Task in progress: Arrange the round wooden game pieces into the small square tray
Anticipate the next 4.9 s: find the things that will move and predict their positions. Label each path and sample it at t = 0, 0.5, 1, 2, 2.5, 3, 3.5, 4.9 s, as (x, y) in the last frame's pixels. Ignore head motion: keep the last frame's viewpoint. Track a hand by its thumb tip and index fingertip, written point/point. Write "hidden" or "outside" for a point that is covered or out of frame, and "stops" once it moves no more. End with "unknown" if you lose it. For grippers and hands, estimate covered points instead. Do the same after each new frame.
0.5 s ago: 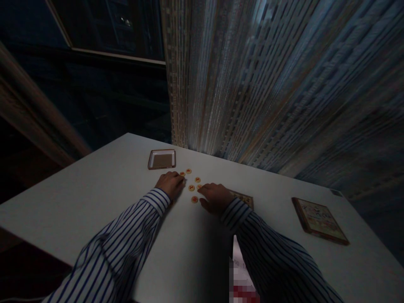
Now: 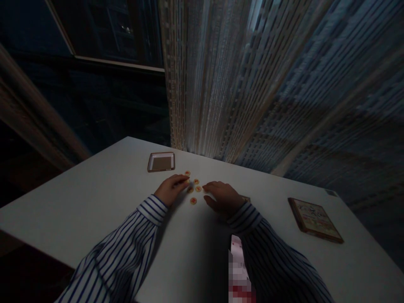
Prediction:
round wooden game piece with red character: hidden (194, 185) (201, 189) (221, 198) (222, 200) (222, 199) (239, 190) hidden
left hand: (189, 183)/(190, 178) (195, 184)/(197, 183) (202, 187)/(205, 187) (221, 192)/(223, 196) (222, 193)/(224, 196) (220, 192)/(222, 197) (219, 194)/(219, 198) (223, 201)/(222, 202)
right hand: (206, 198)/(201, 189) (216, 201)/(210, 190) (224, 202)/(219, 191) (230, 201)/(226, 192) (222, 202)/(220, 196) (223, 201)/(222, 199) (236, 196)/(235, 189) (233, 203)/(232, 199)

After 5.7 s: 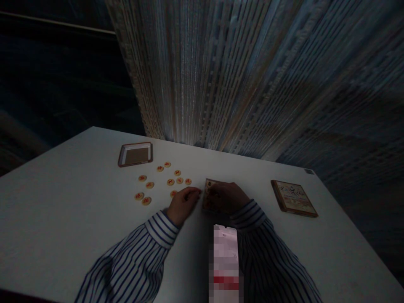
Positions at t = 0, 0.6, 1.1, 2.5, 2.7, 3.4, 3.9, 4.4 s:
left hand: (200, 193)/(202, 193) (199, 193)/(201, 194) (199, 194)/(201, 194) (199, 194)/(201, 194) (199, 194)/(201, 194) (199, 194)/(201, 195) (200, 199)/(202, 197) (201, 213)/(202, 203)
right hand: (211, 196)/(212, 196) (209, 196)/(211, 198) (208, 197)/(210, 198) (210, 196)/(211, 199) (210, 197)/(211, 199) (218, 193)/(214, 189) (220, 189)/(217, 185) (232, 206)/(231, 193)

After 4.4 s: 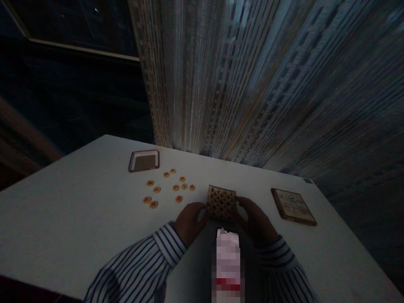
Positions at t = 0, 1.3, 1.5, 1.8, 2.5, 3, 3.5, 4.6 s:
left hand: (205, 217)/(207, 208) (204, 215)/(205, 207) (203, 214)/(203, 206) (199, 210)/(198, 203) (184, 178)/(186, 177) (184, 186)/(185, 182) (183, 186)/(185, 188) (188, 182)/(188, 184)
right hand: (234, 211)/(234, 199) (235, 215)/(235, 202) (236, 213)/(237, 201) (241, 211)/(239, 203) (222, 184)/(217, 180) (218, 182)/(214, 177) (212, 186)/(209, 181) (213, 187)/(209, 182)

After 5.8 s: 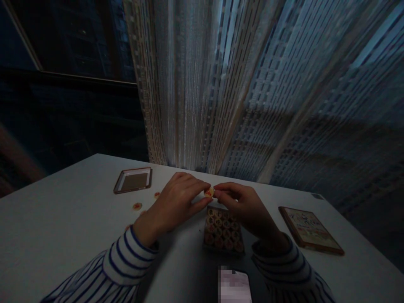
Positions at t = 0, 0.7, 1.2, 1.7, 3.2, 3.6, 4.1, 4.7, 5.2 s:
round wooden game piece with red character: (210, 193) (214, 193) (216, 195) (215, 193) (218, 194) (224, 196) (231, 206) (226, 215) (226, 221)
left hand: (210, 199)/(210, 189) (210, 188)/(215, 188) (212, 192)/(213, 191) (212, 190)/(215, 189) (212, 190)/(214, 191) (216, 192)/(218, 192) (209, 213)/(212, 212) (203, 229)/(207, 222) (202, 230)/(207, 224)
right hand: (215, 192)/(211, 191) (219, 192)/(214, 191) (221, 191)/(214, 191) (220, 190)/(216, 191) (220, 200)/(215, 190) (226, 201)/(220, 192) (234, 213)/(228, 203) (227, 217)/(223, 213) (226, 225)/(223, 222)

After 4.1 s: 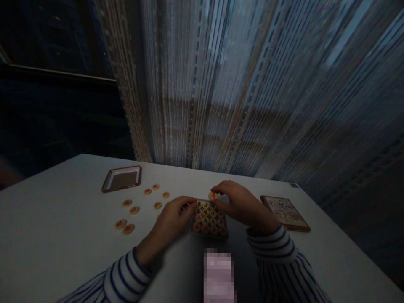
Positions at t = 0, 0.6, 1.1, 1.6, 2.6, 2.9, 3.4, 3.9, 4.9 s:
round wooden game piece with red character: (213, 196) (210, 204) (210, 210) hidden hidden hidden hidden hidden hidden
left hand: (194, 203)/(198, 202) (189, 218)/(194, 213) (189, 220)/(194, 214) (191, 221)/(196, 216) stops
right hand: (215, 201)/(210, 193) (211, 206)/(208, 203) (210, 213)/(208, 212) (208, 217)/(207, 217) (209, 219)/(207, 219) (209, 218)/(209, 220) (210, 219)/(208, 220) (210, 220)/(208, 222) (207, 214)/(204, 213)

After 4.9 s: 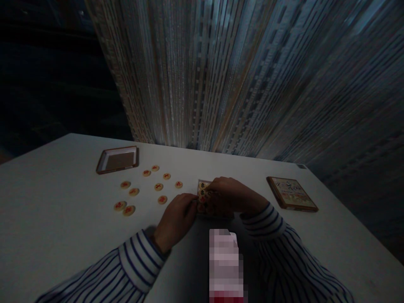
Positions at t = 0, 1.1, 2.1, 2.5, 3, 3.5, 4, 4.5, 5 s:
left hand: (196, 203)/(201, 200) (187, 214)/(192, 206) (178, 228)/(181, 228) (162, 222)/(166, 224) (139, 203)/(144, 206) (127, 194)/(131, 196) (129, 196)/(128, 196) (131, 194)/(128, 198) (131, 192)/(132, 191)
right hand: (212, 195)/(209, 194) (231, 209)/(224, 204) (224, 214)/(218, 207) (206, 205)/(200, 199) (187, 202)/(181, 198) (173, 200)/(169, 197) (166, 199)/(163, 196) (167, 199)/(163, 196) (170, 199)/(166, 197)

